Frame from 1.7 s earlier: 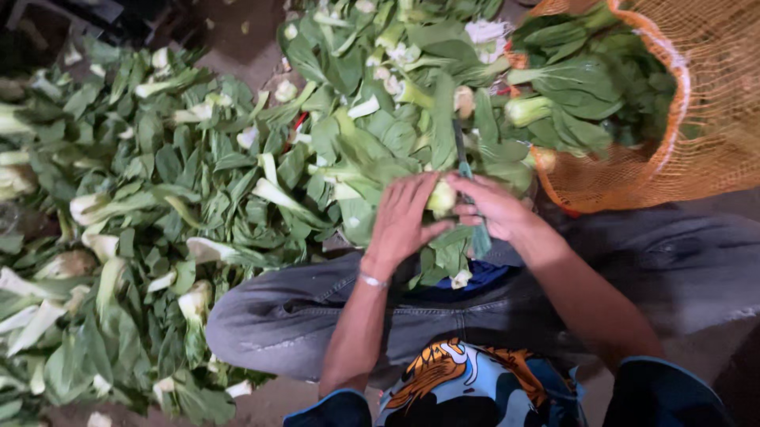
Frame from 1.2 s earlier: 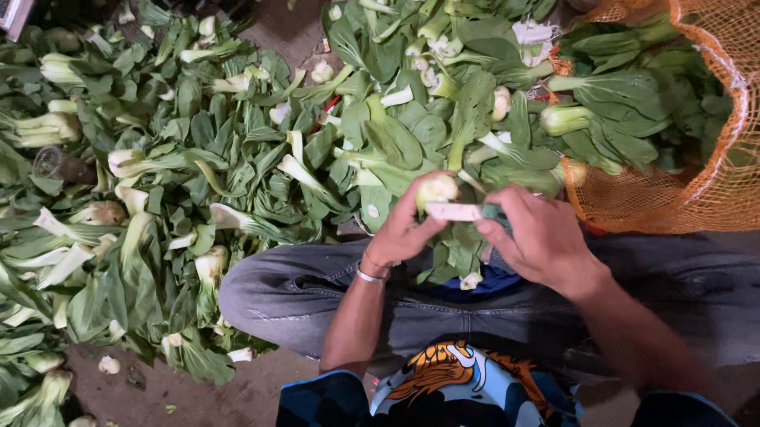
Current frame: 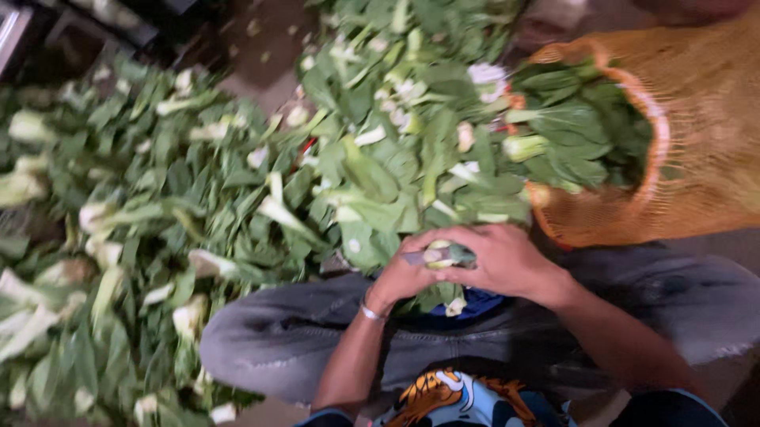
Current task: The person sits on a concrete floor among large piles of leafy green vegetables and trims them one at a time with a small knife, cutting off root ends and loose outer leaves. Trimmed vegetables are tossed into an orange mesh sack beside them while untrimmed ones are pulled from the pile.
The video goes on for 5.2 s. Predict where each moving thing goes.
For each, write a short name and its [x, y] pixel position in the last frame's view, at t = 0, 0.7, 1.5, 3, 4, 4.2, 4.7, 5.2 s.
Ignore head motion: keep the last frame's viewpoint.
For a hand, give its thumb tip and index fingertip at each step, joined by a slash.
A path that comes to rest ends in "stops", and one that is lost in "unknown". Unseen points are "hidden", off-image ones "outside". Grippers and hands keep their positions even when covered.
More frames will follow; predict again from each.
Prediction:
small knife with teal handle: [437, 256] hidden hidden [497, 203] [452, 228] [468, 220] [525, 171] [478, 179]
small bok choy: [439, 255] outside hidden hidden hidden hidden hidden hidden
broad-leaved bok choy: [540, 152] [540, 152] [533, 147] [396, 197] [430, 223] [430, 230] [415, 234] [387, 218]
left hand: [457, 278]/[453, 241] [446, 245]/[441, 226] [444, 248]/[437, 230] [419, 202]/[391, 164] [447, 247]/[410, 196] [442, 257]/[413, 203] [424, 248]/[398, 204] [352, 182]/[378, 176]
right hand: [447, 280]/[440, 237] outside [511, 169]/[506, 155] [511, 220]/[520, 202] [471, 246]/[478, 217] [475, 243]/[479, 215] [511, 180]/[521, 177] [490, 183]/[473, 187]

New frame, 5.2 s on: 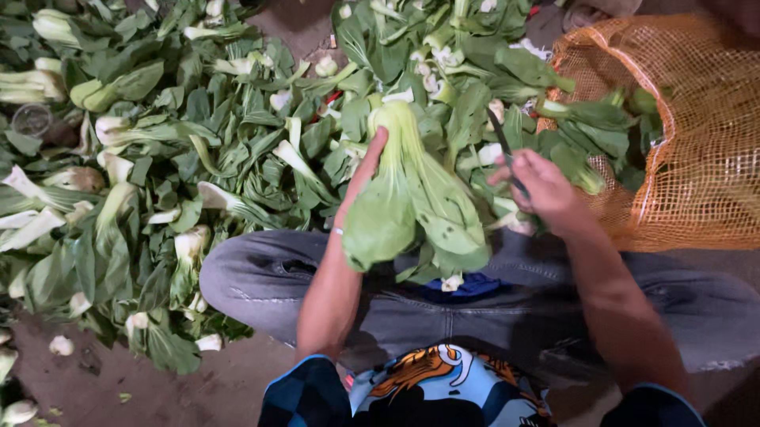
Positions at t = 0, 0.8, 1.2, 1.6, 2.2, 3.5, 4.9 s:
small knife with teal handle: [507, 157] [520, 130] [491, 173] [482, 200] [500, 171] [471, 207] [468, 217]
broad-leaved bok choy: [407, 178] [480, 197] [426, 191] [446, 181] [442, 201] [443, 205] [422, 228]
left hand: [378, 137]/[405, 137] [438, 166]/[428, 154] [433, 168]/[421, 139] [464, 209]/[432, 143] [450, 224]/[451, 175] [443, 225]/[439, 178] [391, 187]/[446, 165]
right hand: [518, 162]/[500, 164] [495, 154]/[488, 153] [482, 183]/[480, 166] [479, 223]/[509, 183] [489, 204]/[493, 184] [466, 217]/[504, 203] [447, 229]/[448, 194]

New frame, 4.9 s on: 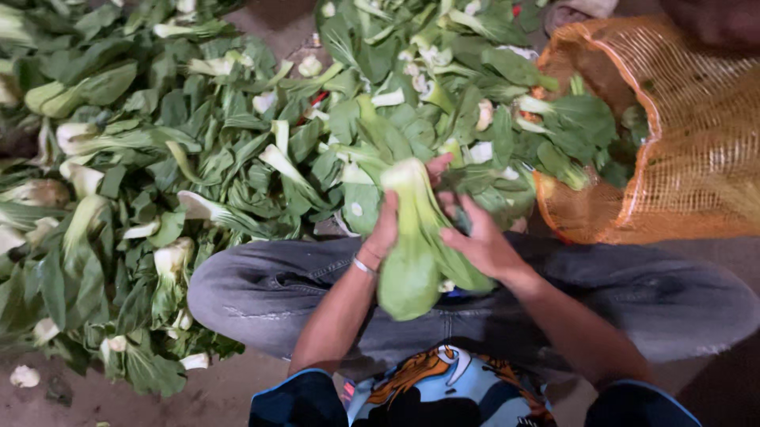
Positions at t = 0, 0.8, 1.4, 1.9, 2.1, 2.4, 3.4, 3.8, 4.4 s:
small knife with teal handle: [461, 218] [419, 136] outside [613, 182] [617, 184] hidden hidden [461, 218] [458, 213]
broad-leaved bok choy: [416, 231] [397, 176] outside hidden hidden hidden hidden hidden hidden
slender bok choy: [562, 166] [562, 166] [562, 166] [562, 166] [562, 166] [559, 171] [451, 181] [456, 203] [446, 204]
left hand: [385, 192]/[437, 167] [272, 159]/[281, 149] [293, 147]/[300, 143] [320, 156]/[326, 154] [327, 155]/[330, 155] [343, 159]/[345, 158] [457, 196]/[443, 161] [459, 218]/[455, 181] [456, 224]/[444, 190]
right hand: [441, 232]/[439, 196] [406, 182]/[400, 159] outside [614, 198]/[613, 189] [618, 200]/[612, 188] [565, 181]/[576, 173] [504, 195]/[493, 189] [468, 234]/[491, 214] [466, 223]/[491, 203]

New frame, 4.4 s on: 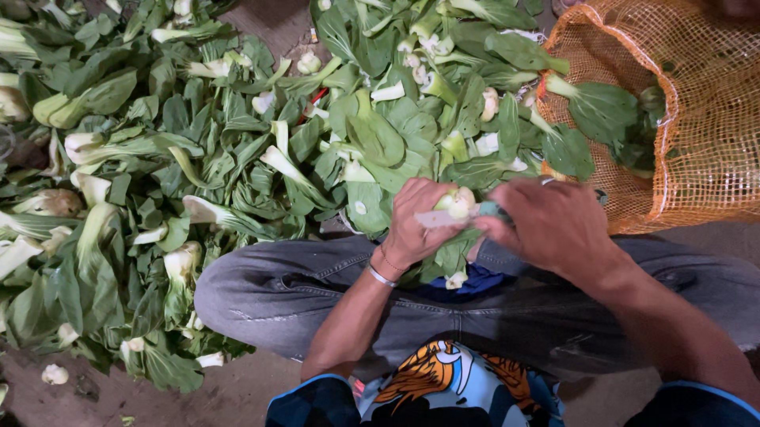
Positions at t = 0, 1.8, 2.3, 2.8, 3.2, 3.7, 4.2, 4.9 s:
small knife with teal handle: [469, 213] hidden [574, 144] [558, 159] [547, 170] [562, 148] [587, 114] [515, 208]
orange mesh sack: [683, 119] hidden [685, 99] stops
large pale-stemmed bok choy: hidden hidden hidden hidden hidden hidden [581, 154] [468, 200]
left hand: [468, 224]/[454, 189] [393, 169]/[352, 142] [417, 178]/[393, 151] [497, 249]/[510, 218] [420, 189]/[420, 168] [390, 183]/[390, 152] [429, 196]/[411, 150] [469, 222]/[444, 187]

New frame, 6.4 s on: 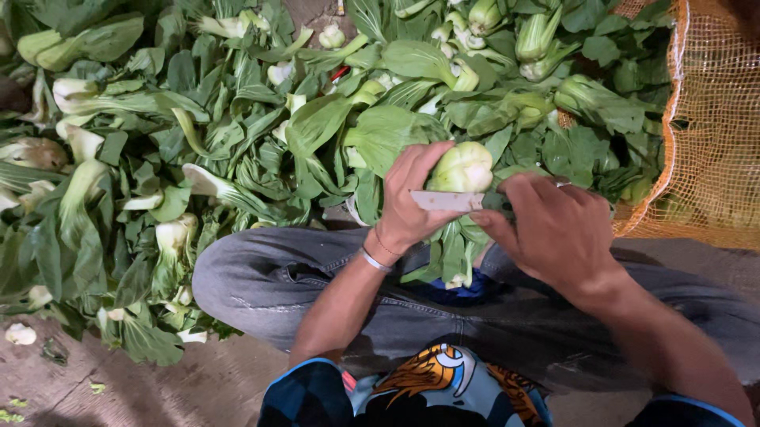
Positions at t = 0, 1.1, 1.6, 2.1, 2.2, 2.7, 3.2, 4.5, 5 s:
small knife with teal handle: [475, 202] [529, 160] [475, 223] [481, 216] [481, 216] [499, 190] [716, 159] [523, 201] outside
large pale-stemmed bok choy: [461, 176] [436, 220] [460, 200] [457, 212] [458, 210] [473, 189] [572, 185] hidden hidden
short leafy bok choy: hidden hidden hidden hidden hidden hidden [400, 138] [491, 202] outside
left hand: [479, 201]/[451, 141] [468, 228]/[427, 182] [468, 215]/[445, 167] [462, 220]/[439, 182] [464, 220]/[440, 183] [472, 203]/[468, 148] [416, 146]/[390, 118] [493, 233]/[488, 195] [467, 263]/[468, 247]
right hand: [478, 216]/[511, 193] [519, 182]/[552, 188] [485, 240]/[520, 221] [484, 231]/[522, 215] [493, 225]/[528, 213] [477, 230]/[494, 159] [640, 191]/[635, 153] [488, 231]/[501, 178] outside

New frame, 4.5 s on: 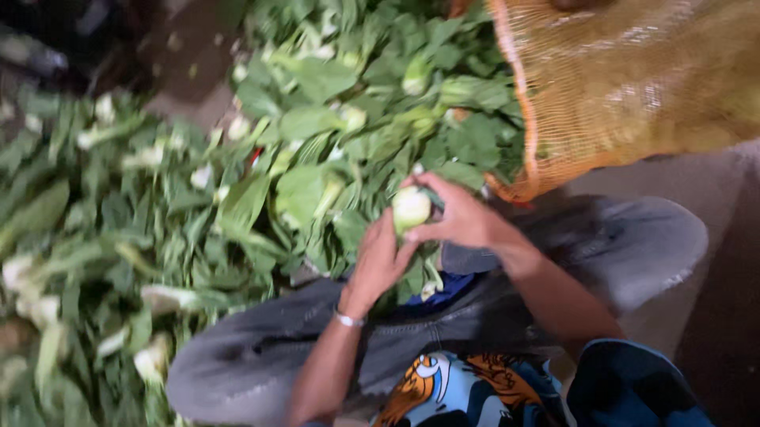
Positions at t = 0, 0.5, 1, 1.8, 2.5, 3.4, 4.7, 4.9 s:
small knife with teal handle: [435, 199] [748, 103] [625, 143] [489, 188] [411, 232] [441, 206] [414, 238] [410, 238]
short leafy bok choy: [411, 211] [700, 196] hidden hidden hidden hidden hidden hidden
thick round-based bok choy: [406, 128] [406, 128] [406, 128] [355, 153] [395, 197] [402, 220] [390, 207] [392, 206]
left hand: [425, 236]/[407, 206] [432, 270]/[428, 255] [434, 193]/[430, 162] [393, 172]/[340, 124] [415, 224]/[363, 174] [415, 232]/[369, 194] [408, 228]/[362, 181] [410, 229]/[366, 182]
right hand: [417, 236]/[409, 188] [660, 167]/[703, 129] [631, 133]/[651, 115] [504, 196]/[507, 184] [430, 249]/[438, 215] [461, 215]/[473, 189] [430, 255]/[438, 223] [424, 257]/[435, 223]

